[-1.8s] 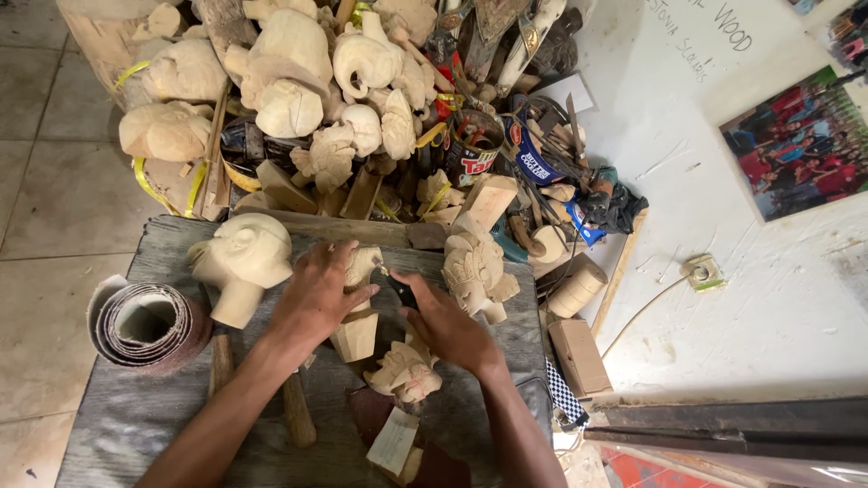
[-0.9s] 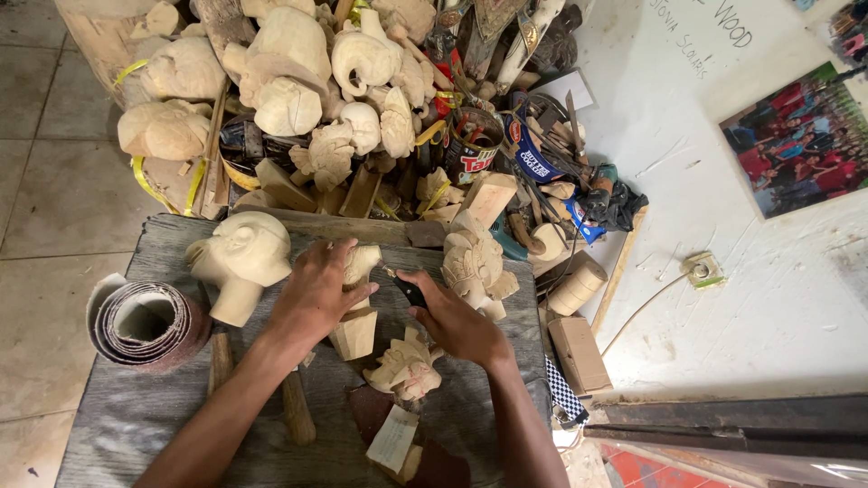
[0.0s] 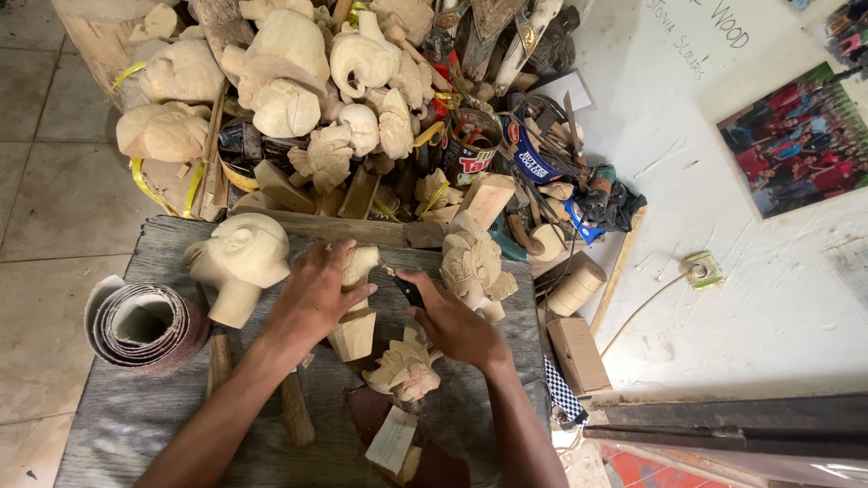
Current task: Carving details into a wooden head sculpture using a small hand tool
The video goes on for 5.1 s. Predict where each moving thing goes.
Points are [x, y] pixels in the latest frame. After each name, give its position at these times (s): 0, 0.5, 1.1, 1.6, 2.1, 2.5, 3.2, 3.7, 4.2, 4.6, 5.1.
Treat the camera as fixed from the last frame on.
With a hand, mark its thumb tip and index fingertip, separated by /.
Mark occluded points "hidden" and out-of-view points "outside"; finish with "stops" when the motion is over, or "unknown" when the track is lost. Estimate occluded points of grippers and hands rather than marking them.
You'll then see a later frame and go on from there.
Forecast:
left hand: [372, 288]/[350, 245] [373, 290]/[351, 244] [370, 288]/[349, 245] [370, 286]/[349, 242] [368, 286]/[349, 243] [369, 288]/[349, 243] [371, 290]/[350, 244] [372, 290]/[351, 245] [379, 291]/[353, 248] [381, 355]/[365, 256] [373, 307]/[356, 251]
right hand: [414, 315]/[400, 290] [411, 308]/[398, 282] [412, 310]/[396, 282] [398, 309]/[385, 279] [399, 310]/[387, 277] [399, 313]/[388, 285] [405, 314]/[387, 286] [409, 313]/[393, 284] [412, 314]/[397, 281] [409, 308]/[398, 274] [419, 309]/[412, 279]

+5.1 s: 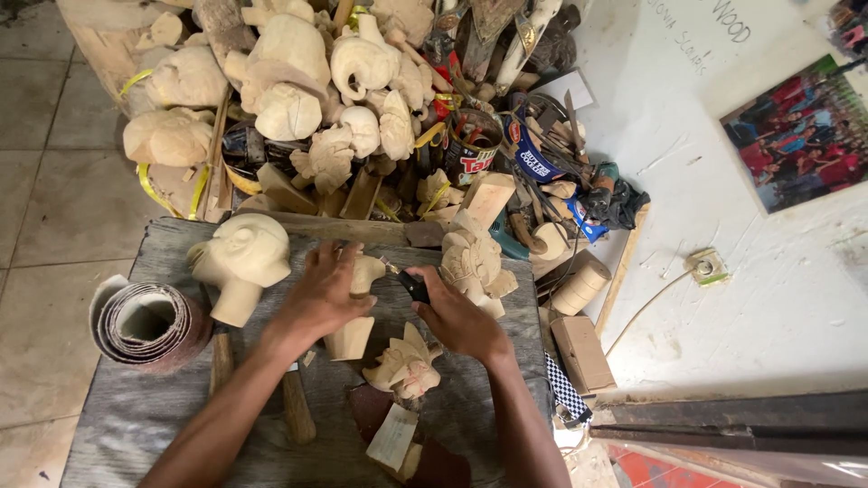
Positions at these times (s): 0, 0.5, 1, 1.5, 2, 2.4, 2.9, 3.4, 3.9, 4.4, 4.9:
carved wooden torso figure: [354, 302] [362, 292] stops
left hand: [372, 305]/[355, 250] [377, 297]/[374, 239] [377, 294]/[381, 238] stops
right hand: [416, 306]/[409, 276] [416, 293]/[405, 265] [413, 297]/[403, 278] [415, 302]/[404, 286] [413, 305]/[402, 291] [414, 299]/[405, 284] [411, 306]/[405, 294] [413, 296]/[407, 282] stops

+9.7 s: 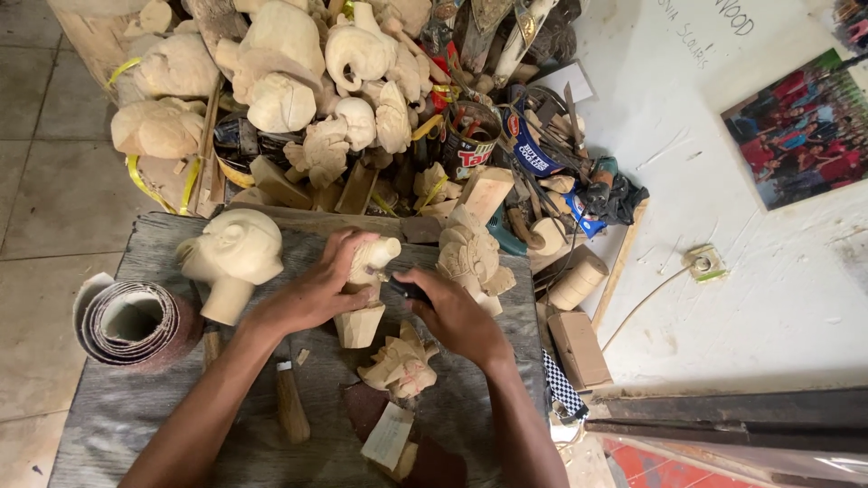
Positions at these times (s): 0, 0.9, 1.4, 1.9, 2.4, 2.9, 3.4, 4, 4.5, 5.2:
carved wooden torso figure: [362, 290] [361, 289] [361, 287] [361, 289] [346, 288] [351, 288] [356, 243] stops
small black rotary carving tool: [408, 289] [410, 281] [414, 277] [419, 273] [426, 272] [427, 272] [420, 276] [409, 278] stops
left hand: [375, 292]/[377, 237] [375, 291]/[377, 236] [376, 294]/[374, 236] [373, 293]/[375, 239] [362, 289]/[350, 232] [370, 273]/[352, 235] [365, 270]/[356, 207] [360, 269]/[360, 215] [362, 268]/[358, 214] [368, 266]/[355, 214]
right hand: [406, 304]/[392, 284] [409, 297]/[398, 285] [414, 299]/[404, 278] [418, 292]/[409, 271] [423, 286]/[417, 258] [422, 285]/[417, 255] [417, 293]/[407, 261] [403, 298]/[394, 273] [398, 292]/[392, 265] [408, 295]/[398, 266]

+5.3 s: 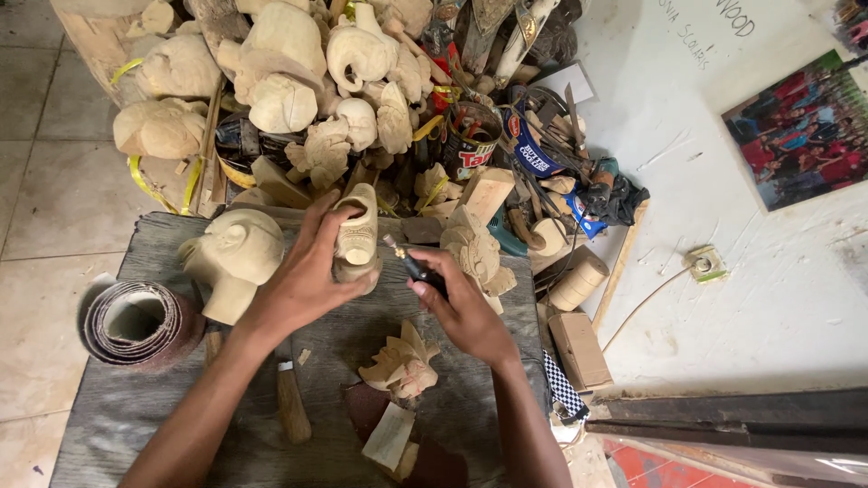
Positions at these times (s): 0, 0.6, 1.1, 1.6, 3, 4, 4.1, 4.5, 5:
carved wooden torso figure: [357, 236] [344, 241] [380, 236] [375, 235] [376, 237] [373, 244] [372, 246] [375, 258] [380, 270]
left hand: [370, 280]/[356, 212] [359, 260]/[336, 223] [380, 275]/[361, 241] [371, 268]/[349, 237] [365, 264]/[345, 237] [361, 267]/[345, 238] [363, 273]/[348, 242] [357, 283]/[350, 250] [370, 271]/[354, 240]
right hand: [419, 290]/[411, 258] [419, 287]/[411, 254] [418, 289]/[408, 260] [409, 292]/[394, 267] [404, 296]/[395, 269] [404, 295]/[397, 272] [411, 294]/[402, 271] [421, 283]/[416, 253] [419, 282]/[414, 253]

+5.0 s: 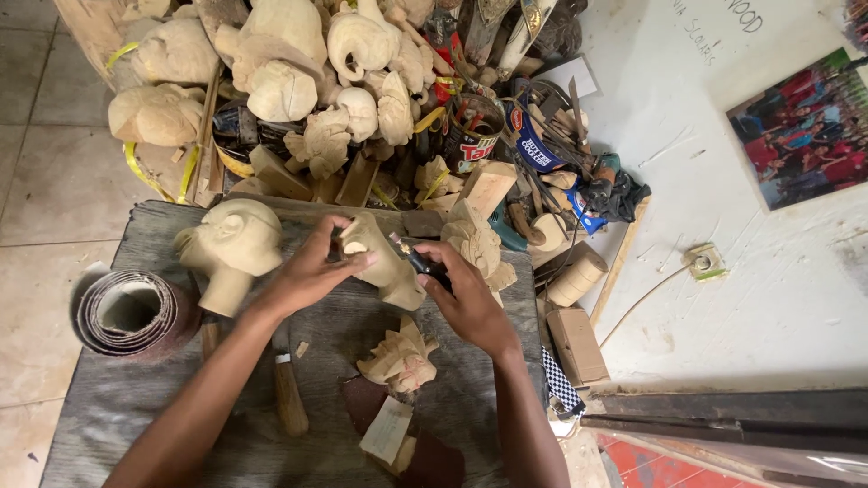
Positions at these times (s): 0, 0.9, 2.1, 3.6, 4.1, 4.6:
carved wooden torso figure: [380, 263] [370, 289] stops
small black rotary carving tool: [425, 264] [419, 278] [407, 296] [400, 289] [403, 285] [405, 294]
left hand: [370, 264]/[353, 232] [375, 284]/[372, 235] [387, 317]/[351, 230] [377, 332]/[345, 236] stops
right hand: [420, 277]/[416, 246] [413, 286]/[401, 264] [400, 306]/[393, 294] [399, 298]/[382, 287] [402, 294]/[381, 285] [398, 303]/[384, 295]

